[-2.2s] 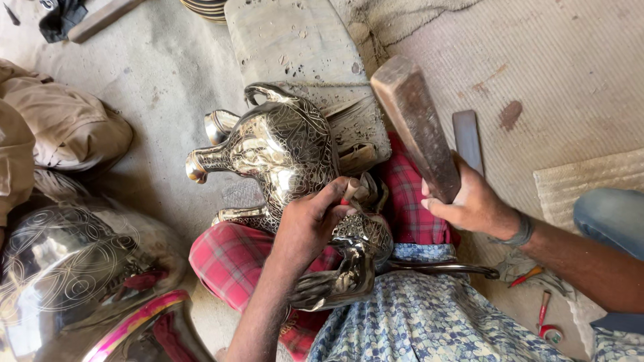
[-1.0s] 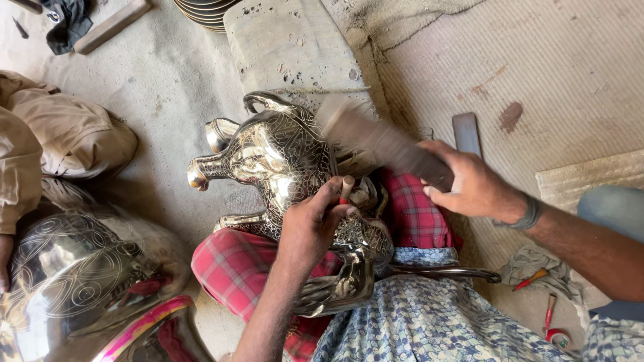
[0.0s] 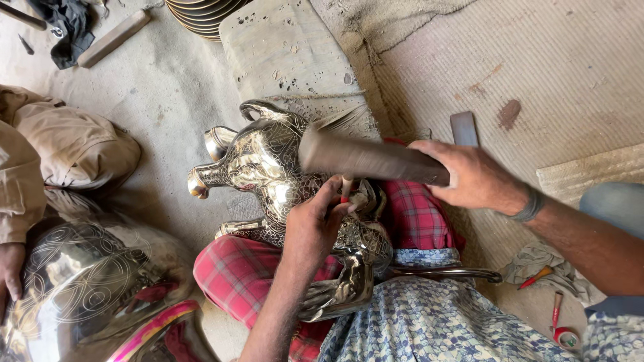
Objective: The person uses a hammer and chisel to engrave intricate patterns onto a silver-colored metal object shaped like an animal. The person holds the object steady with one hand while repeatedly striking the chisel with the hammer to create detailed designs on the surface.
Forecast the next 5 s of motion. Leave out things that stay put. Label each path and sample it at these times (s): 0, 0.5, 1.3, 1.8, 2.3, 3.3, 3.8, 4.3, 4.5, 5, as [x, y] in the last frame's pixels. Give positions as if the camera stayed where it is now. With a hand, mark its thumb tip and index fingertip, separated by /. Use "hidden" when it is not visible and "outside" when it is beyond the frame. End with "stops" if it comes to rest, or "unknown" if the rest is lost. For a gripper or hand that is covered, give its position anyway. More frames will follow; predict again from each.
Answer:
wooden bar mallet: [377, 161] [383, 164] [404, 148] [354, 160] [368, 158] [359, 168] [355, 170] [359, 165] [380, 148] [372, 144]
small red-handled chisel: [345, 191] [346, 190] [313, 183] [310, 188] [314, 185] hidden hidden hidden [315, 194] [326, 195]
engraved silver animal statue: [292, 183] [291, 182] [297, 165] [298, 169] [298, 170] [301, 166] [301, 162] [297, 165] stops
left hand: [352, 206]/[342, 187] [349, 201]/[342, 177] [323, 194]/[310, 175] [320, 188]/[311, 175] [321, 190]/[313, 183] [321, 194]/[311, 180] [325, 199]/[313, 178] [325, 200]/[320, 191] [327, 205]/[316, 183] [330, 207]/[325, 190]
right hand: [427, 188]/[410, 152] [431, 192]/[418, 154] [418, 204]/[430, 157] [417, 165]/[400, 130] [421, 168]/[408, 139] [432, 163]/[414, 145] [410, 164]/[398, 149] [420, 176]/[407, 149] [427, 174]/[419, 139] [418, 183]/[403, 151]

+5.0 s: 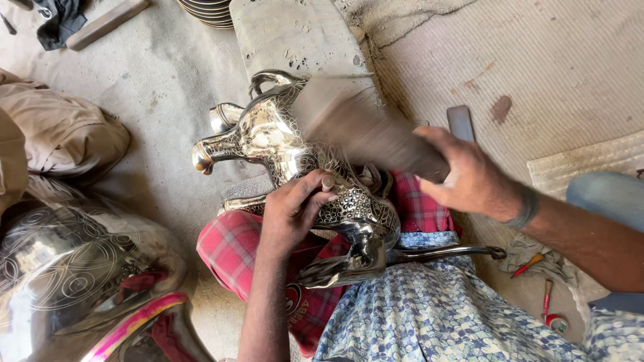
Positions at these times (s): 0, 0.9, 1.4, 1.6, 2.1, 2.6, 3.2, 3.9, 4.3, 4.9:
wooden bar mallet: [374, 134] [370, 158] [388, 143] [379, 139] [374, 150] [373, 166] [386, 99] [361, 163] [379, 141] [363, 141]
engraved silver animal statue: [300, 157] [295, 156] [291, 157] [292, 158] [294, 160] [287, 160] [301, 157] [299, 156] [297, 158] [298, 162]
left hand: [331, 198]/[326, 180] [335, 202]/[329, 179] [330, 201]/[326, 180] [331, 202]/[325, 174] [340, 207]/[331, 187] [329, 205]/[324, 188] [332, 191]/[321, 167] [326, 190]/[320, 180] [335, 190]/[326, 173] [336, 191]/[329, 177]
right hand: [420, 174]/[406, 140] [412, 175]/[404, 148] [430, 176]/[426, 135] [434, 173]/[421, 130] [415, 181]/[407, 155] [438, 187]/[421, 143] [413, 172]/[408, 133] [423, 159]/[407, 131] [436, 156]/[414, 115] [433, 164]/[421, 131]

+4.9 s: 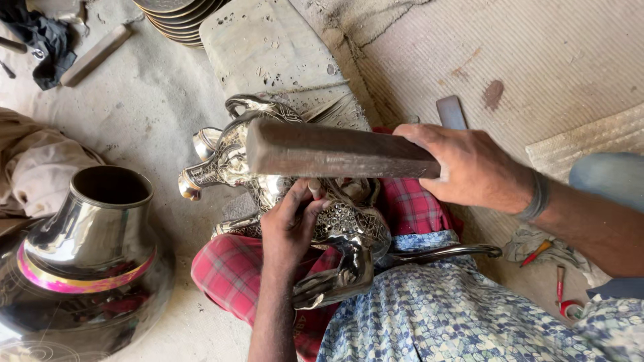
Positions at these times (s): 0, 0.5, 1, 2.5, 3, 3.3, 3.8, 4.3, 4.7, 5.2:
wooden bar mallet: [344, 152] [385, 79] [366, 161] [405, 205] [427, 185] [404, 180] [345, 190] [330, 183] [329, 184] [343, 183]
small red-handled chisel: [315, 189] [324, 183] [324, 186] [270, 262] [294, 217] [310, 208] [312, 208] [313, 208] [312, 207] [319, 207]
engraved silver animal statue: [285, 177] [286, 174] [285, 181] [275, 178] [274, 189] [287, 173] stops
left hand: [324, 203]/[315, 190] [330, 199]/[322, 177] [330, 200]/[323, 183] [264, 265]/[253, 245] [312, 224]/[289, 207] [323, 218]/[307, 198] [328, 214]/[314, 201] [325, 213]/[316, 204] [325, 212]/[317, 206] [327, 213]/[313, 194]
right hand: [417, 168]/[399, 138] [406, 169]/[398, 131] [427, 183]/[411, 139] [418, 251]/[424, 216] [432, 245]/[443, 200] [429, 230]/[433, 187] [411, 191]/[377, 152] [405, 191]/[377, 152] [411, 191]/[381, 153] [410, 180]/[386, 155]

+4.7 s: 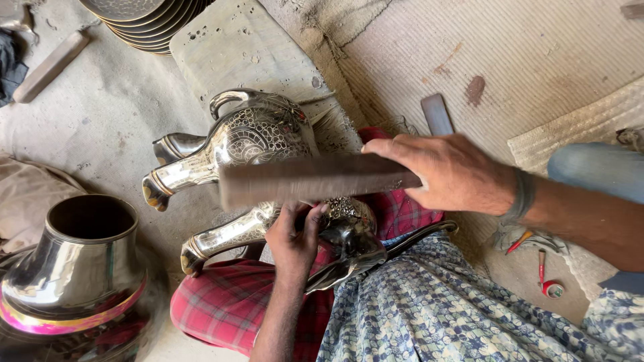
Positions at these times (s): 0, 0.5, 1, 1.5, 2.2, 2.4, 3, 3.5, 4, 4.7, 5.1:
wooden bar mallet: [324, 177] [338, 176] [325, 165] [329, 152] [337, 171] [334, 166] [342, 118] [328, 154] [344, 140] [354, 175] [359, 176]
left hand: [321, 207]/[312, 202] [322, 208]/[306, 190] [323, 207]/[308, 185] [321, 209]/[308, 190] [325, 207]/[310, 183] [325, 207]/[310, 183] [327, 210]/[315, 192] [325, 210]/[314, 195] [327, 214]/[314, 194] [329, 215]/[318, 198] [329, 214]/[320, 203]
right hand: [407, 178]/[375, 141] [405, 166]/[379, 143] [402, 168]/[375, 136] [404, 174]/[382, 136] [411, 168]/[380, 140] [411, 168]/[380, 141] [392, 185]/[375, 145] [407, 176]/[379, 137] [411, 178]/[388, 139] [410, 179]/[388, 142] [415, 183]/[391, 146]

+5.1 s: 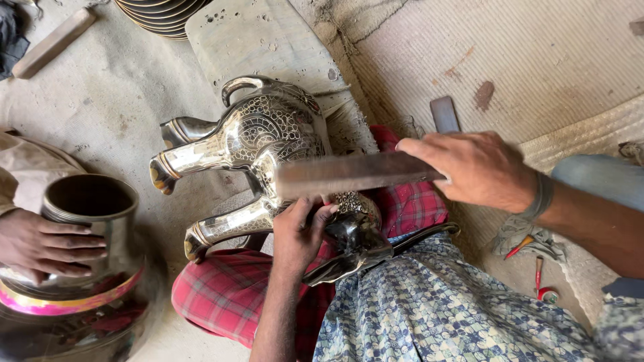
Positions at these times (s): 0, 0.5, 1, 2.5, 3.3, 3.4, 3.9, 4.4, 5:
wooden bar mallet: [367, 172] [361, 156] [361, 173] [372, 180] [376, 180] [411, 151] [377, 168] [359, 166] [308, 156]
small red-handled chisel: [324, 200] [324, 191] [321, 198] [335, 198] [335, 198] [337, 194] [295, 187] [302, 198] [304, 193]
left hand: [335, 208]/[327, 197] [332, 208]/[321, 180] [327, 207]/[323, 193] [332, 209]/[334, 194] [333, 210]/[340, 189] [333, 210]/[338, 180] [308, 194]/[298, 185] [317, 204]/[297, 186] [317, 205]/[296, 188]
right hand: [423, 182]/[402, 144] [421, 183]/[399, 152] [422, 198]/[406, 154] [417, 210]/[416, 180] [420, 211]/[422, 177] [419, 211]/[419, 176] [418, 212]/[414, 172] [416, 195]/[402, 152] [402, 165]/[369, 133]

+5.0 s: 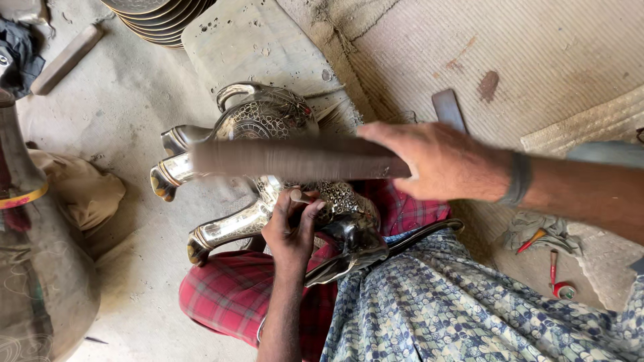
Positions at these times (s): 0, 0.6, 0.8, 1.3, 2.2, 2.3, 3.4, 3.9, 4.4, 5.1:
wooden bar mallet: [304, 159] [310, 164] [313, 166] [300, 144] [327, 165] [323, 137] [364, 165] [353, 173] [365, 150] [372, 159]
small red-handled chisel: [303, 196] [304, 195] [305, 195] [306, 193] [308, 195] [308, 191] [320, 196] stops
left hand: [316, 207]/[295, 191] [315, 204]/[299, 191] [316, 205]/[298, 189] [320, 203]/[305, 190] [320, 203]/[305, 182] [319, 204]/[304, 182] [329, 209]/[319, 189] [332, 209]/[321, 194] [331, 209]/[321, 192] [330, 212]/[320, 186]
right hand: [400, 164]/[364, 134] [394, 169]/[369, 135] [395, 167]/[362, 132] [388, 172]/[366, 138] [404, 173]/[377, 137] [408, 168]/[377, 137] [418, 195]/[402, 154] [413, 185]/[392, 144] [427, 180]/[405, 146] [429, 191]/[411, 155]

